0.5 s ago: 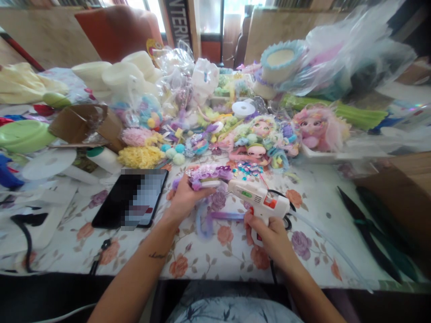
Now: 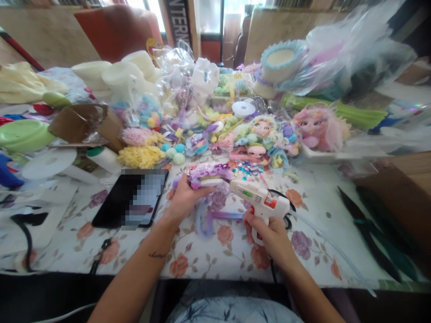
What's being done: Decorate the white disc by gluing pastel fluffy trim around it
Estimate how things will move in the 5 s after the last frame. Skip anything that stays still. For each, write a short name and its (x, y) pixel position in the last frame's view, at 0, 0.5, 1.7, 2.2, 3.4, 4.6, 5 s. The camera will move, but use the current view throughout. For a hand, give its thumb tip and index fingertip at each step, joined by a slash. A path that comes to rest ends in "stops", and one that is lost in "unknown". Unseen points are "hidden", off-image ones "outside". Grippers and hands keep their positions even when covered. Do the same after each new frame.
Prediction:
white hot glue gun: (262, 201) (290, 201) (248, 204) (247, 204) (250, 205) stops
left hand: (217, 187)/(206, 171) (215, 185)/(201, 170) (209, 186)/(203, 171) stops
right hand: (245, 214)/(246, 224) (273, 212)/(265, 210) (234, 217)/(233, 227) (234, 219)/(232, 226) (235, 218)/(235, 229) stops

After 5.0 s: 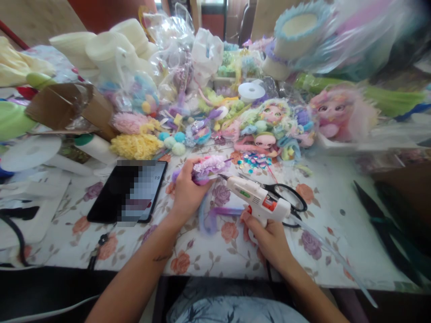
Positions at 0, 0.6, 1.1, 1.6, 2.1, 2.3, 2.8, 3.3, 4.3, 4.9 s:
left hand: (213, 178)/(203, 162) (213, 177)/(204, 161) (214, 176)/(203, 161) (215, 176)/(204, 161) (215, 176)/(204, 161) (214, 176)/(202, 161) (214, 177)/(203, 161) (214, 177)/(203, 162) (214, 177)/(202, 161) (212, 175)/(195, 157)
right hand: (243, 214)/(245, 226) (244, 215)/(246, 227) (245, 216)/(246, 227) (245, 215)/(247, 226) (245, 216)/(246, 229) (246, 216)/(248, 226) (243, 216)/(247, 232) (242, 215)/(246, 232) (245, 214)/(244, 224) (243, 212)/(240, 214)

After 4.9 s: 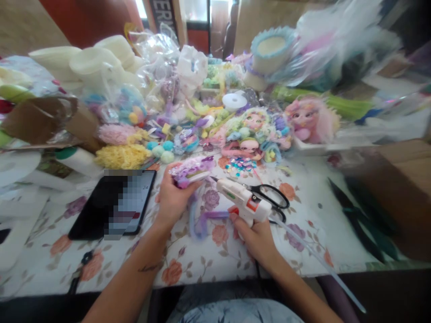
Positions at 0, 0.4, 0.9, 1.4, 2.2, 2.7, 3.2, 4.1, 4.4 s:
white hot glue gun: (246, 200) (358, 190) (335, 183) stops
white disc with purple frills: (193, 171) (194, 173) (199, 174) (204, 180) (220, 185) (220, 186) (212, 185) (194, 176) (186, 172)
pastel fluffy trim strip: (205, 217) (205, 217) (205, 217) (205, 217) (205, 217) (205, 217) (205, 217) (198, 197) (198, 192)
left hand: (200, 181)/(183, 165) (203, 181)/(187, 170) (203, 182)/(187, 170) (212, 187)/(197, 174) (196, 187)/(208, 178) (215, 205)/(213, 181) (219, 196)/(209, 180) (195, 182)/(171, 153) (189, 177)/(166, 151)
right hand: (231, 215)/(228, 217) (334, 197)/(327, 202) (319, 195)/(323, 193) (234, 196)/(257, 169) (223, 188)/(237, 163) (222, 190)/(236, 164) (214, 195)/(227, 165) (192, 206)/(202, 200) (198, 199)/(197, 190)

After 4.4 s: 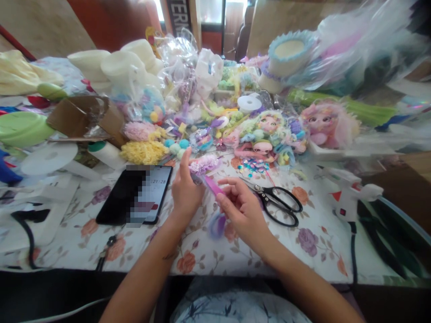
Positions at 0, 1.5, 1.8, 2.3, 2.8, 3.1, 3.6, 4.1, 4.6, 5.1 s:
white disc with purple frills: (203, 170) (205, 170) (206, 171) (211, 175) (216, 178) (218, 178) (220, 179) (222, 182) stops
pastel fluffy trim strip: (214, 188) (210, 181) (209, 180) (231, 180) (238, 167) (238, 165) (239, 166) (243, 165) (244, 168) (235, 171)
left hand: (206, 175)/(186, 149) (210, 175)/(189, 149) (210, 177)/(192, 150) (220, 179)/(198, 151) (225, 185)/(204, 160) (223, 185)/(216, 172) (226, 186)/(223, 169) stops
right hand: (217, 195)/(216, 187) (225, 191)/(212, 184) (222, 187)/(212, 187) (221, 176)/(220, 180) (227, 165)/(233, 174) (230, 164)/(235, 172) (231, 164)/(236, 173) (233, 164)/(238, 176) (234, 165)/(241, 176) (237, 169)/(252, 184)

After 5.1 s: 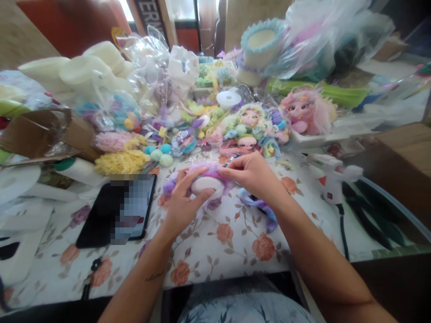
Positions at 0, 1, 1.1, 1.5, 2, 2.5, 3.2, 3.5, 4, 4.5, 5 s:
white disc with purple frills: (207, 184) (208, 186) (207, 186) (209, 186) (211, 188) (211, 188) (213, 190) (213, 190) (212, 190) (212, 189) (213, 193)
pastel fluffy trim strip: (220, 170) (219, 174) (219, 174) (237, 182) (233, 183) (225, 179) (225, 181) (225, 181) (224, 180) (225, 180) (231, 191)
left hand: (214, 189)/(207, 169) (214, 189)/(207, 171) (213, 190)/(207, 171) (216, 191)/(211, 173) (215, 191)/(208, 174) (216, 191)/(212, 177) (218, 193)/(214, 179) (218, 193)/(215, 179) (218, 193)/(214, 177) (218, 191)/(212, 177) (220, 197)/(217, 180)
right hand: (218, 169)/(235, 183) (220, 175)/(226, 183) (220, 176)/(225, 183) (225, 178)/(230, 185) (229, 179)/(231, 182) (230, 183)/(216, 180) (232, 185)/(218, 181) (233, 186)/(217, 181) (232, 186)/(215, 178) (234, 186)/(216, 178) (235, 181)/(226, 180)

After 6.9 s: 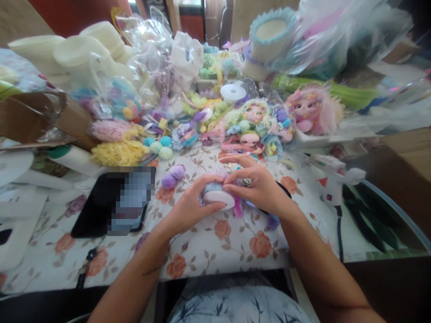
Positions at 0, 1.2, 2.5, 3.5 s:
white disc with purple frills: (218, 197) (215, 197) (213, 191) (206, 177)
pastel fluffy trim strip: (237, 205) (234, 206) (231, 204) (226, 179)
left hand: (225, 204)/(221, 181) (223, 204)/(220, 176) (221, 197)/(209, 167) (211, 185)/(187, 155)
right hand: (223, 186)/(224, 190) (220, 185)/(221, 187) (222, 181)/(219, 185) (225, 186)/(217, 172)

